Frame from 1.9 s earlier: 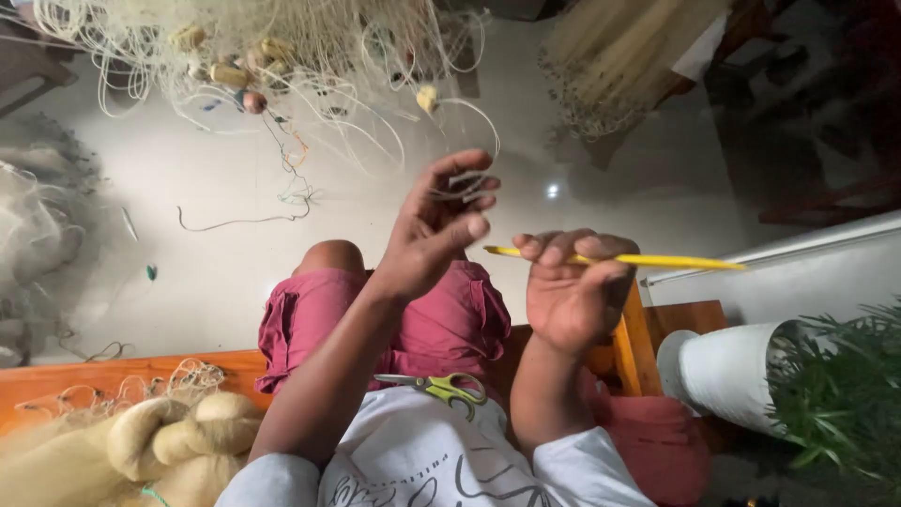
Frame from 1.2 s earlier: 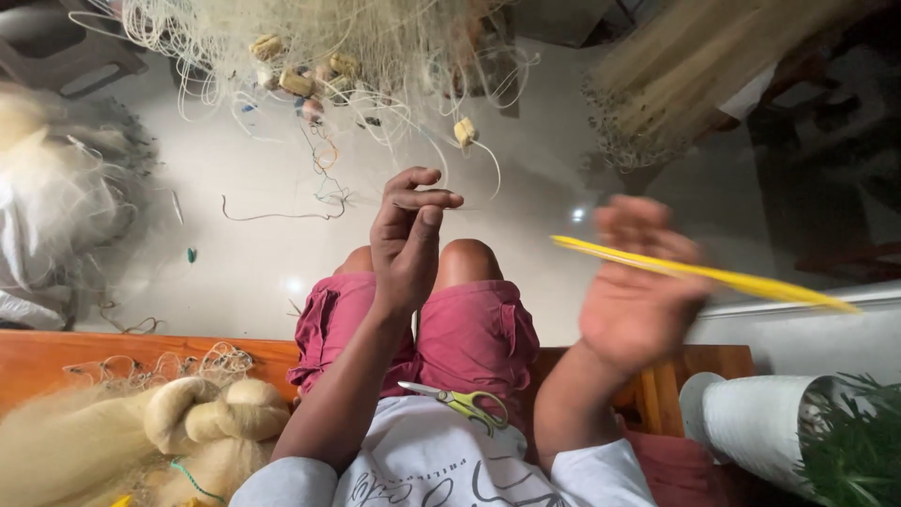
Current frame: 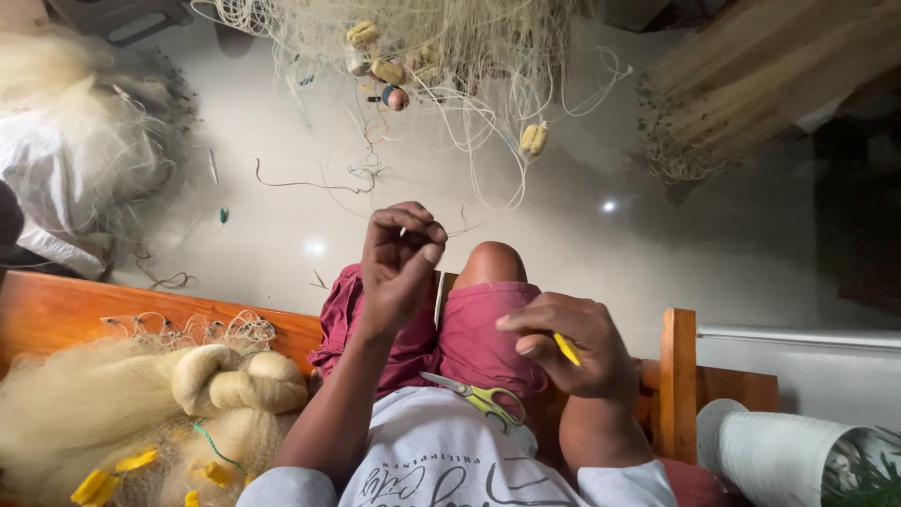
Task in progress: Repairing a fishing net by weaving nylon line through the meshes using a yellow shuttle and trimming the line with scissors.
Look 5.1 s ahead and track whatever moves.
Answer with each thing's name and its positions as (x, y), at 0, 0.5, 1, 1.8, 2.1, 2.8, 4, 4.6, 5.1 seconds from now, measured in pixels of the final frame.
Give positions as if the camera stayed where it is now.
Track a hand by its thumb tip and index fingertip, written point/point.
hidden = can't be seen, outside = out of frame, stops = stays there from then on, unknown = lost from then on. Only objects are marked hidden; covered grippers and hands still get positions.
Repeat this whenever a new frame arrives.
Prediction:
yellow netting shuttle: (563, 345) (504, 274) (477, 224) (508, 220) (645, 309) (597, 312) (511, 182) (533, 96) (527, 83)
translucent nylon fishing net: (429, 49) (431, 34) (403, 37) (375, 47) (383, 60) (404, 72) (397, 66) (414, 72) (430, 76)
left hand: (434, 247)/(415, 227) (411, 223)/(396, 244) (414, 230)/(406, 252) (379, 234)/(376, 241) (370, 242)/(363, 244) (391, 223)/(373, 249) (379, 225)/(379, 244) (394, 240)/(390, 262) (399, 242)/(409, 262)
right hand: (516, 344)/(499, 327) (512, 290)/(496, 259) (487, 228)/(474, 214) (504, 227)/(497, 177) (647, 308)/(633, 285) (588, 337)/(556, 287) (495, 234)/(500, 178) (484, 131)/(453, 110) (477, 107)/(444, 94)

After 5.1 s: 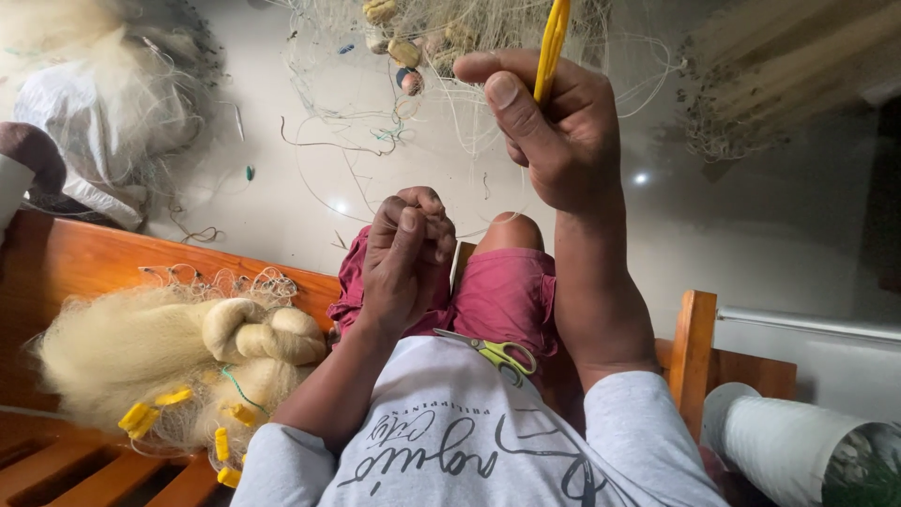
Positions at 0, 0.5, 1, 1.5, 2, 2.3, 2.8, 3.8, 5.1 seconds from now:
yellow netting shuttle: (550, 56) (604, 85) (487, 366) (472, 196) (454, 283) (561, 254) (630, 356) (603, 220) (463, 162)
translucent nylon fishing net: (450, 42) (449, 39) (429, 24) (406, 22) (418, 26) (445, 40) (475, 39) (425, 14) outside
left hand: (412, 216)/(421, 236) (414, 219)/(422, 234) (427, 196)/(391, 202) (399, 208)/(405, 215) (383, 224)/(432, 229) (434, 242)/(431, 235) (458, 240)/(434, 237) (409, 215)/(396, 220) (321, 183)/(339, 177)
right hand: (495, 82)/(462, 66) (531, 86)/(497, 78) (480, 404)/(432, 322) (477, 188)/(483, 177) (496, 230)/(504, 229) (567, 279)/(562, 256) (565, 354)/(536, 328) (568, 216)/(546, 216) (483, 176)/(466, 176)

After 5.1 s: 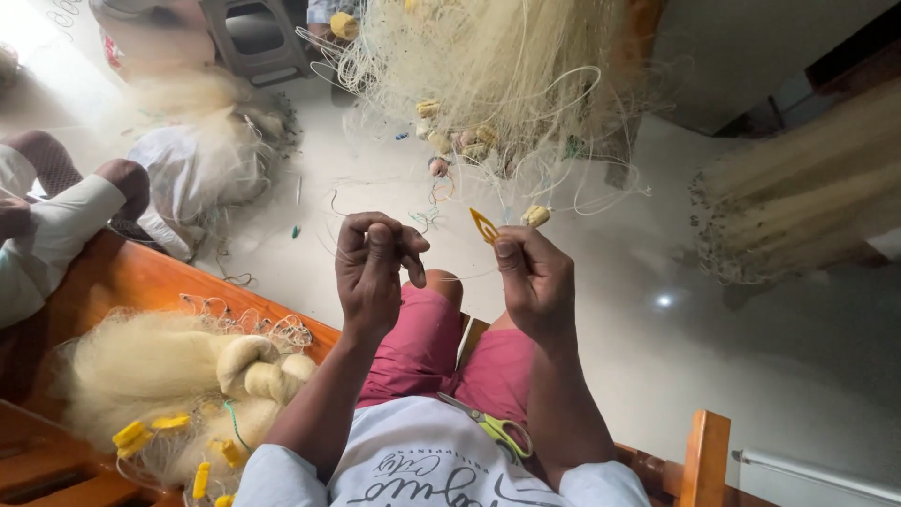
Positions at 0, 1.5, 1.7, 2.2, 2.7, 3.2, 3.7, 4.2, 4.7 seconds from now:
yellow netting shuttle: (489, 231) (460, 264) (466, 264) (571, 373) (526, 358) (581, 333) (498, 359) (512, 239) (489, 301)
translucent nylon fishing net: (479, 92) (448, 122) (458, 123) (481, 134) (511, 145) (489, 142) (457, 127) (450, 124) (466, 130)
left hand: (376, 230)/(390, 229) (401, 258)/(414, 261) (401, 260)/(423, 263) (402, 279)/(436, 267) (450, 284)/(436, 267) (459, 259)/(422, 251) (451, 261)/(410, 250) (414, 248)/(414, 257) (453, 261)/(455, 271)
right hand: (503, 243)/(490, 243) (462, 264)/(464, 255) (460, 273)/(466, 244) (566, 394)/(579, 379) (512, 375)/(496, 357) (553, 319)/(531, 316) (478, 377)/(463, 340) (486, 244)/(487, 223) (462, 292)/(467, 276)

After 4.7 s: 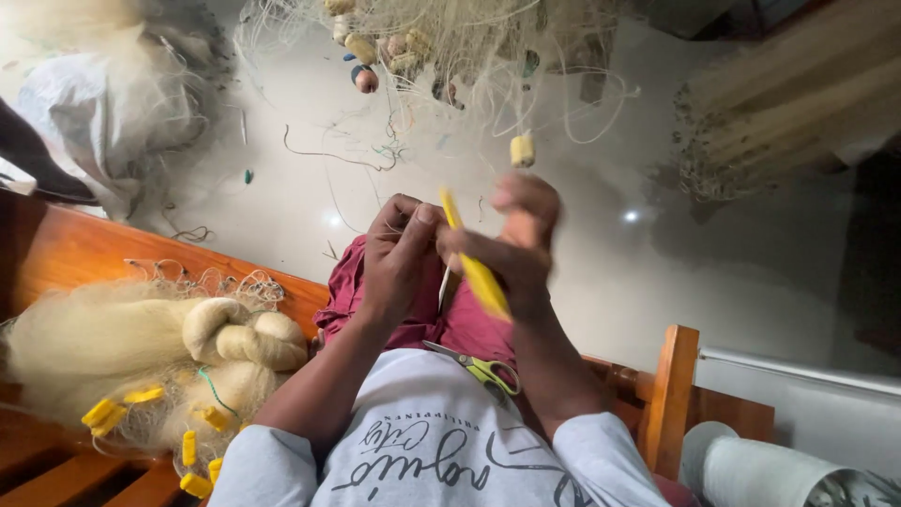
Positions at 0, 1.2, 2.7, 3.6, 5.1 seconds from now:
yellow netting shuttle: (473, 262) (561, 272) (399, 259) (402, 273) (398, 267)
green-handled scissors: (477, 368) (477, 368) (538, 339) (514, 239) (521, 264)
translucent nylon fishing net: (429, 45) (474, 27) (450, 17) (414, 32) (464, 35)
left hand: (426, 212)/(430, 223) (446, 230)/(423, 216) (394, 225)/(410, 224) (398, 235)/(407, 233) (390, 222)/(399, 221)
right hand: (441, 254)/(445, 236) (572, 298)/(550, 269) (539, 337)/(532, 348) (521, 248)/(529, 219) (529, 280)/(528, 249)

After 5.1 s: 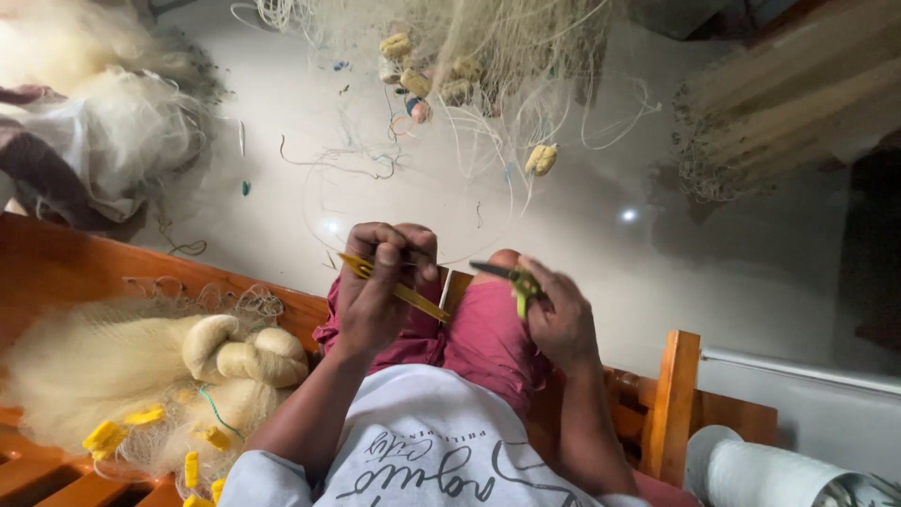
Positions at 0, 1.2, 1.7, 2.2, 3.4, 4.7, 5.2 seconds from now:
yellow netting shuttle: (396, 289) (409, 305) (486, 303) (511, 306) (544, 260) (535, 256) (529, 240)
green-handled scissors: (520, 280) (481, 378) stops
pale yellow net float: (541, 159) (671, 201) (770, 282) (831, 307) (852, 278) (878, 308) (888, 313)
translucent nylon fishing net: (458, 56) outside outside (481, 9) outside (493, 7) outside
left hand: (387, 244)/(396, 242) (384, 259)/(402, 267) (485, 261)/(497, 265) (515, 266)/(528, 272) (567, 214)/(588, 191) (504, 189)/(526, 212) (480, 173)/(503, 189)
right hand: (528, 294)/(526, 264) (712, 193)/(694, 185) (792, 275)/(801, 261) (854, 300)/(851, 285) (837, 266)/(839, 253) (837, 280)/(831, 259) (825, 272)/(819, 255)

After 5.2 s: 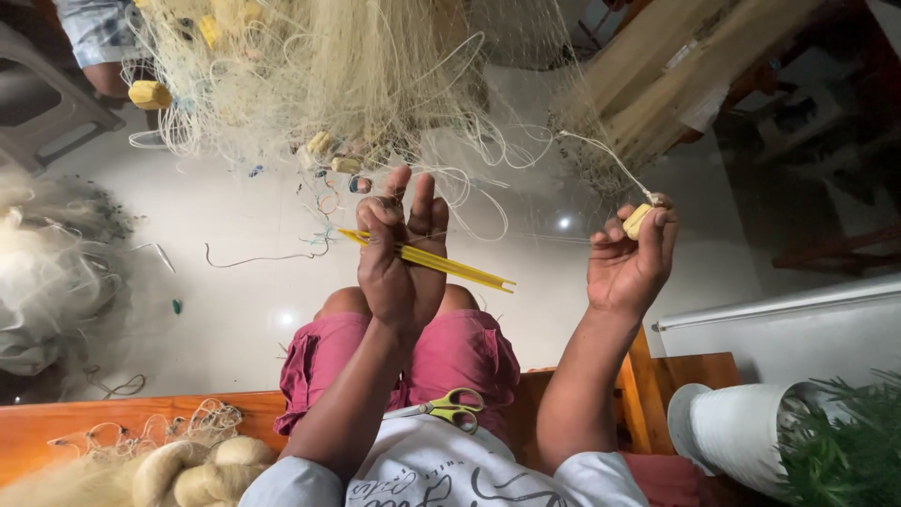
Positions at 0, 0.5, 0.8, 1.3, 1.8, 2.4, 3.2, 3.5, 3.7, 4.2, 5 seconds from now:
yellow netting shuttle: (427, 259) (424, 267) (411, 274) (385, 285) (377, 280) (395, 278) (407, 300) (405, 308) (398, 314) (388, 290) hidden
green-handled scissors: (442, 408) (442, 408) (442, 408) (437, 400) (541, 283) (468, 234) (525, 226) (507, 202) (527, 184) (647, 229) (658, 222)
pale yellow net float: (639, 221) (589, 185) (417, 144) (417, 144) (417, 144) (417, 144) (417, 144) (417, 144) (470, 160) (600, 182) (606, 167)
translucent nylon fishing net: (324, 77) (313, 94) (302, 96) (288, 108) (282, 101) (299, 94) (306, 105) (316, 107) (307, 107) (310, 90) (355, 72)
left hand: (367, 216)/(390, 224) (378, 228)/(398, 234) (366, 239)/(387, 240) (347, 242)/(368, 255) (333, 232)/(359, 245) (348, 215)/(371, 232) (361, 231)/(382, 248) (362, 241)/(383, 256) (355, 248)/(378, 262) (367, 243)/(382, 216) (418, 402)/(429, 378)
right hand: (663, 214)/(658, 203) (619, 179)/(618, 175) (509, 265)/(507, 263) (464, 419)/(460, 397) (532, 315)/(548, 291) (471, 251)/(478, 210) (504, 237)/(524, 201) (506, 214)/(489, 201) (510, 177)/(519, 166) (601, 219)/(631, 206) (606, 215)/(633, 204)

